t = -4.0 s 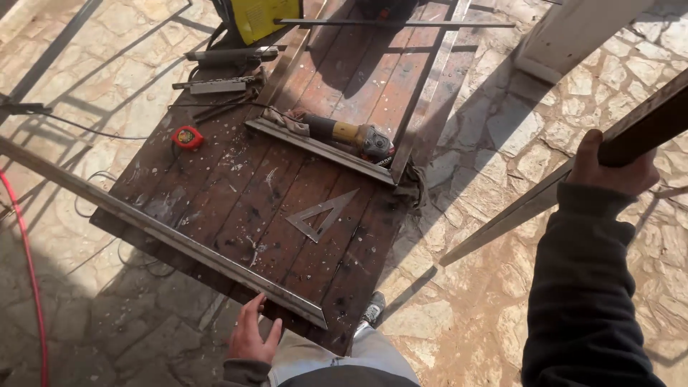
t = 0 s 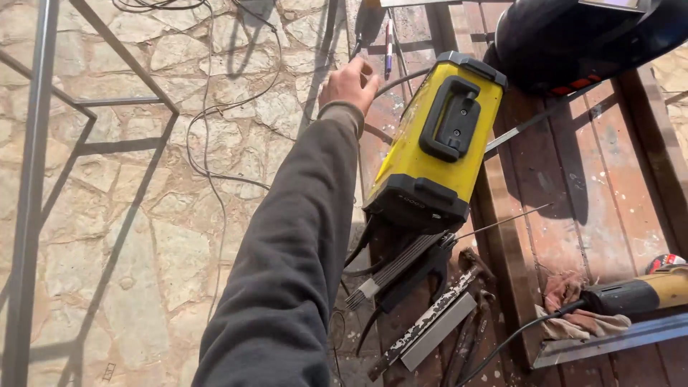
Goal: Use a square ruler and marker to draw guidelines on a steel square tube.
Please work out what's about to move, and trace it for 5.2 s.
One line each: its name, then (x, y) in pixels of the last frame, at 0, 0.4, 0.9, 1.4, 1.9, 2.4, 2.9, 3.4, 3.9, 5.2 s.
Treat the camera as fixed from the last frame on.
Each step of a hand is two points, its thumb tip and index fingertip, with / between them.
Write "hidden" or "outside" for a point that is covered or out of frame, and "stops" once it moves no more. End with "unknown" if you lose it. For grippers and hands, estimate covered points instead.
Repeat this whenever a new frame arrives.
clear plastic set square: hidden hidden (488, 375) outside outside outside outside outside outside outside
white and purple marker: (388, 48) (387, 54) (182, 347) outside outside outside outside outside outside outside
purple marker cap: (388, 67) hidden hidden hidden outside outside outside outside outside outside
left hand: (378, 82)/(369, 75) (378, 71)/(365, 68) (227, 294)/(213, 293) unknown

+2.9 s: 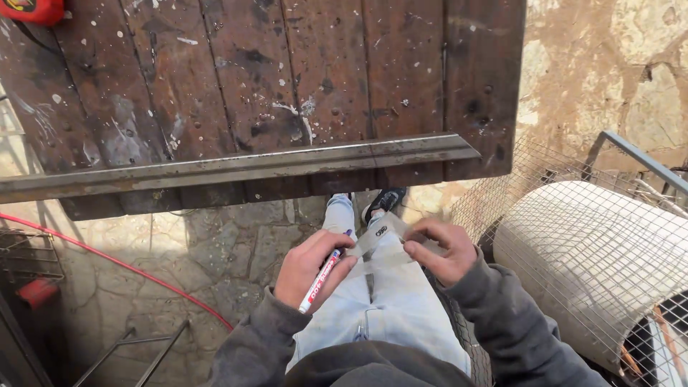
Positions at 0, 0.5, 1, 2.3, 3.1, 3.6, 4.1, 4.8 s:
clear plastic set square: (378, 245) (583, 139) (462, 102) (489, 103) (490, 140) (488, 142) (488, 139) (477, 125)
white and purple marker: (323, 275) (308, 145) (334, 149) (349, 134) (360, 152) stops
purple marker cap: (345, 239) (314, 124) (341, 129) (488, 143) (506, 170) (505, 172) (506, 170) (490, 156)
steel square tube with mitred end: (242, 169) (282, 206) (289, 214) (306, 206) stops
left hand: (350, 259)/(346, 242) (333, 170)/(327, 136) (356, 178)/(352, 139) (371, 148)/(372, 140) (378, 162)/(370, 153) stops
right hand: (409, 243)/(408, 237) (602, 208)/(588, 205) (475, 132)/(470, 141) (495, 140)/(485, 150) (506, 174)/(495, 176) (505, 175)/(491, 176) (503, 175)/(492, 174) (480, 156)/(477, 163)

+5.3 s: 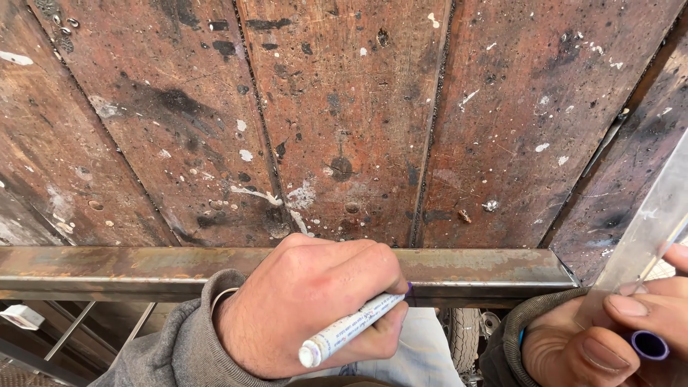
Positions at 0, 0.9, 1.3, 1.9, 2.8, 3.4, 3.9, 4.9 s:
clear plastic set square: (648, 231) outside outside (616, 192) (561, 187) (557, 181) (587, 253) outside
white and purple marker: (355, 326) (215, 304) (209, 312) (179, 323) (321, 341) (302, 359) (183, 349) outside
purple marker cap: (648, 345) outside (633, 300) (589, 275) (544, 249) (541, 243) hidden hidden
steel square tube with mitred end: (285, 274) (214, 282) (188, 302) (229, 284) (240, 265) (239, 262) (227, 294) (227, 294)
left hand: (393, 308)/(381, 296) (266, 322)/(243, 270) (243, 313)/(230, 300) (230, 304)/(201, 287) (305, 307)/(328, 320) (302, 298)/(326, 306) (263, 361)/(228, 317) outside
right hand: (617, 345)/(607, 301) (672, 340)/(663, 275) (600, 324)/(607, 280) (568, 306)/(601, 267) (524, 265)/(563, 242) (527, 265)/(561, 244) (501, 343)/(548, 299) outside

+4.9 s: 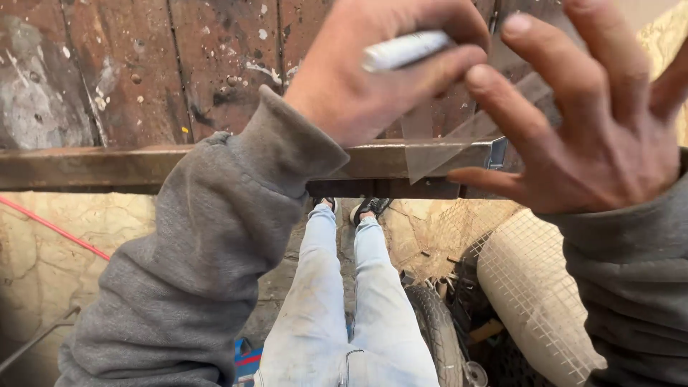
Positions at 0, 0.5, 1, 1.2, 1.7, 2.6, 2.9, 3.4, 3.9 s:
clear plastic set square: (473, 108) (469, 155) (444, 138) (440, 134) (455, 135) (461, 149) (465, 149) (464, 130) (435, 127)
white and purple marker: (411, 49) (339, 107) (364, 120) (363, 121) (369, 125) (367, 135) (367, 135) (367, 134) (351, 128)
left hand: (472, 59)/(479, 42) (384, 112)/(377, 74) (395, 124)/(393, 93) (395, 122)/(393, 96) (389, 126)/(395, 104) (382, 137)/(402, 111) (385, 136)/(401, 111) (376, 133)/(398, 101) (363, 126)/(377, 94)
right hand: (452, 171)/(475, 67) (442, 200)/(434, 105) (430, 169)/(429, 101) (440, 154)/(430, 99) (507, 132)/(540, 93) (530, 146)/(559, 103) (532, 143)/(561, 102) (555, 118)/(587, 85) (398, 135)/(411, 104)

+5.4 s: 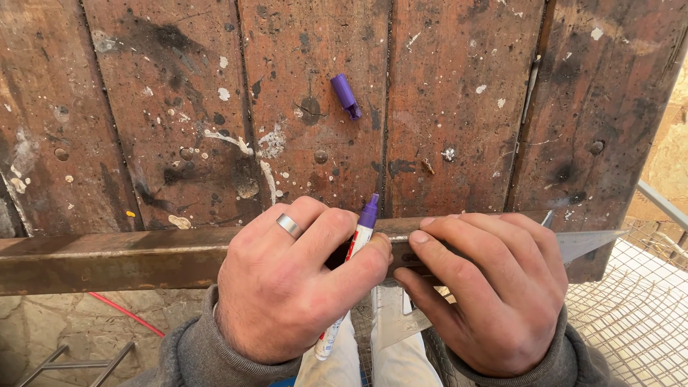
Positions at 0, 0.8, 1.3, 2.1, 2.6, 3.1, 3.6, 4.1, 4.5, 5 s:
clear plastic set square: (441, 274) (482, 296) (498, 286) (493, 287) (493, 286) (491, 287) (479, 285) (452, 282) (440, 278) (446, 285)
white and purple marker: (347, 276) (356, 294) (365, 281) (367, 281) (369, 280) (372, 289) (360, 291) (357, 278) (181, 292) (336, 322)
left hand: (364, 265)/(376, 241) (382, 283)/(393, 268) (392, 272)/(403, 259) (390, 275)/(404, 258) (389, 276)/(405, 257) (398, 274)/(410, 258) (378, 279)/(395, 255) (370, 267)/(380, 250) (140, 308)/(277, 215) (357, 328)/(351, 320)
right hand: (403, 264)/(422, 233) outside (614, 298)/(629, 283) (596, 283)/(587, 279) (598, 282)/(588, 278) (590, 284)/(586, 280) (546, 319)/(599, 312) (402, 304)/(411, 265) (409, 307)/(415, 263) (411, 302)/(416, 266)

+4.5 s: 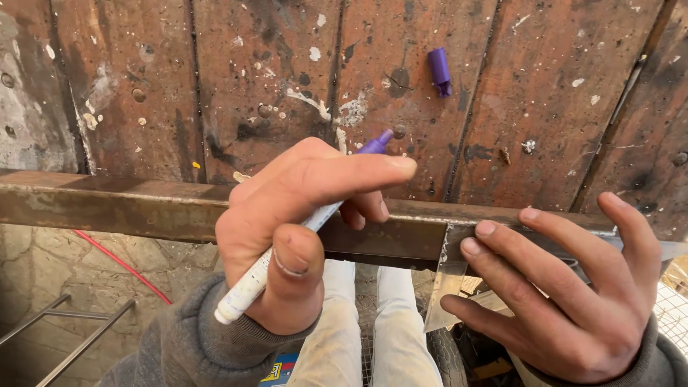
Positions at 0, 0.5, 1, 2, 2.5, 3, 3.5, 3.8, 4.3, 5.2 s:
clear plastic set square: (500, 267) (509, 273) (510, 266) (496, 280) (498, 282) (505, 279) (517, 275) (532, 278) (560, 284) (551, 295)
white and purple marker: (301, 231) (413, 293) (423, 287) (358, 278) (380, 264) (387, 258) (431, 251) (432, 260) (437, 266) (428, 256)
left hand: (293, 236)/(385, 170) (434, 302)/(435, 292) (420, 288)/(437, 286) (380, 275)/(382, 271) (396, 262)/(407, 260) (396, 262)/(417, 253) (459, 256)/(456, 220) (458, 259)/(459, 237) (470, 254)/(475, 238) (453, 262)/(461, 237)
right hand: (458, 292)/(477, 248) (462, 286)/(481, 250) (459, 284)/(480, 245) (461, 291)/(480, 257) (460, 291)/(479, 257) (460, 296)/(479, 254) (461, 297)/(481, 255) (468, 304)/(490, 257) (671, 278)/outside (666, 286)/outside

